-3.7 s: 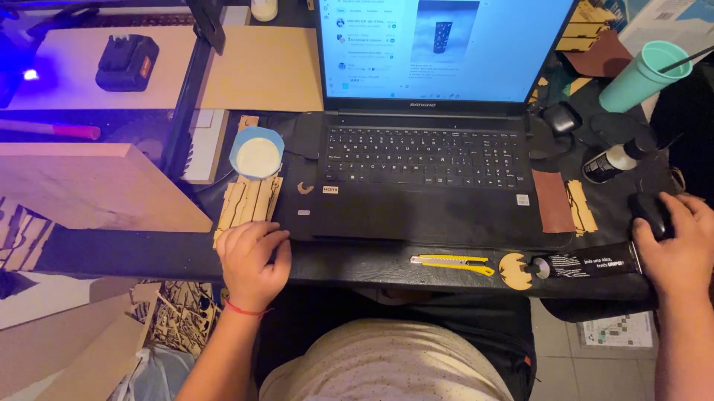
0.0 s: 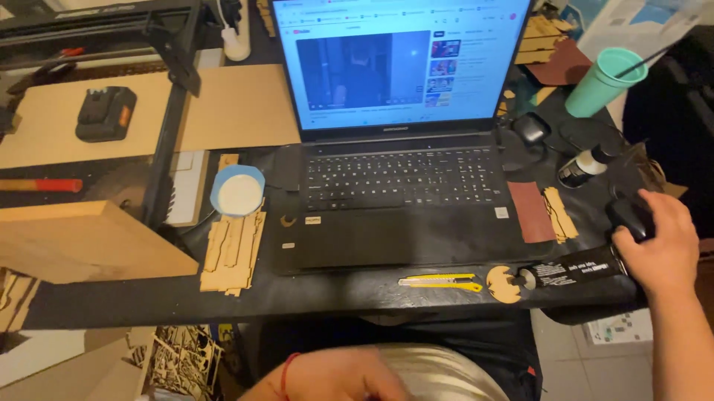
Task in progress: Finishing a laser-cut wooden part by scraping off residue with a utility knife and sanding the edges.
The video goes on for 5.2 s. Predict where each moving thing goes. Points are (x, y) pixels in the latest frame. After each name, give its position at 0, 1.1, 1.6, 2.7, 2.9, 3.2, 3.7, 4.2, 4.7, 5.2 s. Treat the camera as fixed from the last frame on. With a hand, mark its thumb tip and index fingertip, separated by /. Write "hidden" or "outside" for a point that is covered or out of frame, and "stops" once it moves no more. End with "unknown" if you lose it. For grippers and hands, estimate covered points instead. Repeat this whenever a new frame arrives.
left hand: outside (328, 267)/(327, 254) (331, 268)/(329, 255) (331, 268)/(331, 256) (331, 268)/(331, 256) (334, 266)/(330, 253) (319, 278)/(289, 241) (299, 280)/(283, 252) (243, 277)/(227, 260) (256, 206)/(224, 167)
right hand: (624, 232)/(640, 193) (622, 228)/(627, 202) (628, 226)/(633, 201) (629, 220)/(639, 200) (630, 219)/(639, 199) (631, 220)/(654, 193) (563, 262)/(588, 214) (506, 309)/(523, 276) (431, 366)/(424, 352) (433, 371)/(425, 360)

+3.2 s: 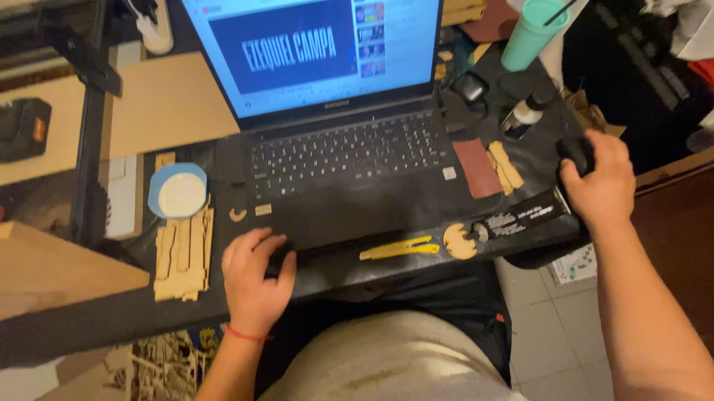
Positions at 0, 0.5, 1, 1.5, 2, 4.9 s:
blue bowl of white glue: (178, 190) (178, 190) (178, 190) (178, 190) (180, 184) (561, 82)
left hand: (289, 251)/(284, 240) (276, 266)/(240, 235) (256, 272)/(234, 247) (195, 279)/(175, 265) (200, 204)/(156, 167) unknown
right hand: (568, 162)/(586, 133) (509, 211)/(526, 161) (462, 264)/(472, 230) (400, 331)/(391, 319) (402, 335)/(393, 326) (584, 91)/(574, 104)

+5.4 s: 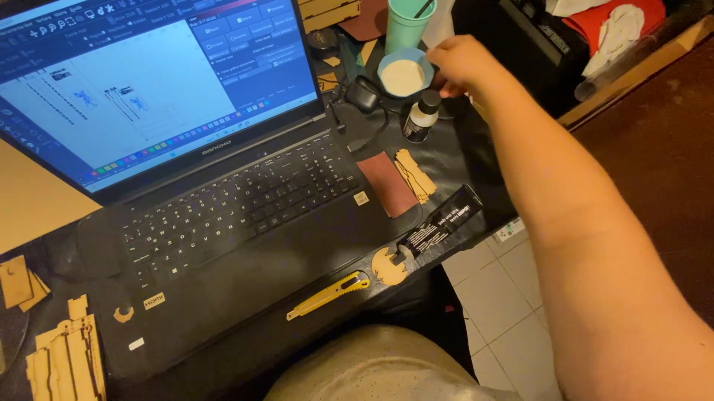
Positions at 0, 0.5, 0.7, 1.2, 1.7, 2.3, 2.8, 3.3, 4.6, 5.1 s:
blue bowl of white glue: (405, 74) (389, 78) stops
yellow utility knife: (329, 295) (329, 295) (329, 295) (329, 295) (329, 295) (329, 295) (329, 295) (329, 295) (323, 287) (361, 334)
right hand: (436, 58)/(432, 66) (441, 92)/(442, 92) unknown

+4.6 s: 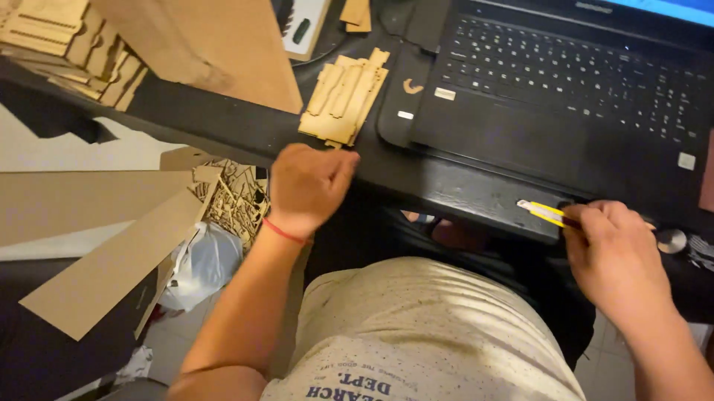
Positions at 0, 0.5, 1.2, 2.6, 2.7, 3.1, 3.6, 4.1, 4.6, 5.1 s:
yellow utility knife: (552, 215) (536, 279) (533, 304) (542, 298) (554, 304) (591, 309) (605, 304) (583, 331) (535, 324) (530, 356)
narrow laser-cut wooden strip: (346, 90) (346, 90) (353, 80) (499, 331) (508, 307) (563, 291) (547, 270) (523, 279) (493, 256) (459, 271)
left hand: (357, 157)/(348, 175) (346, 273)/(353, 252) (330, 104)/(338, 86) (522, 284)/(532, 263) (517, 263)/(531, 253) (596, 266)/(609, 245) (559, 263)/(563, 274) (531, 256)/(544, 277) (501, 248)/(502, 258) (474, 259)/(474, 268)
right hand: (568, 229)/(567, 212) (535, 292)/(535, 268) (516, 307)/(513, 289) (508, 297)/(514, 291) (521, 293)/(518, 282) (557, 304)/(560, 310) (592, 326)/(589, 275) (579, 352)/(598, 302) (529, 357)/(542, 302) (530, 374)/(535, 336)

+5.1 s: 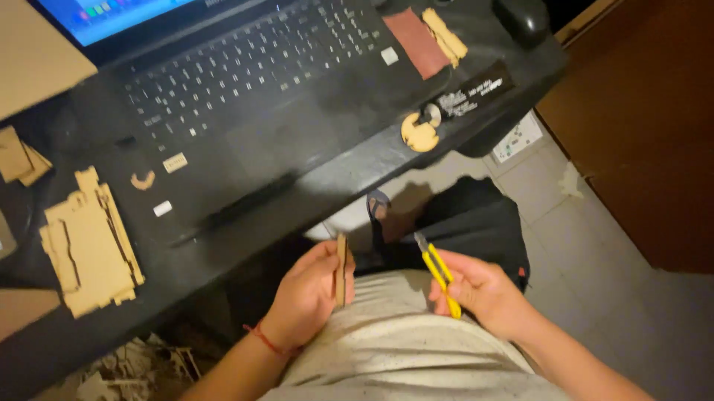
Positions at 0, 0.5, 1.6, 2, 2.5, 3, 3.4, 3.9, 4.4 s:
yellow utility knife: (438, 274) (455, 242) hidden hidden hidden hidden hidden (437, 289) (437, 279)
narrow laser-cut wooden strip: (340, 272) (406, 248) (468, 306) (460, 335) (457, 343) (459, 345) (461, 346) (452, 348) (457, 351)
left hand: (338, 255)/(346, 261) (398, 242)/(406, 233) (457, 304)/(463, 307) (450, 337)/(447, 343) (448, 343)/(449, 350) (450, 343)/(443, 356) (448, 346)/(447, 357) (441, 350)/(438, 358) (444, 354)/(439, 358)
right hand: (448, 288)/(432, 253) (461, 236)/(449, 203) (497, 376)/(450, 306) (481, 395)/(453, 320) outside/(445, 340) (476, 389)/(456, 314) (461, 388)/(437, 345) (466, 332)/(456, 323) (458, 333)/(453, 318)

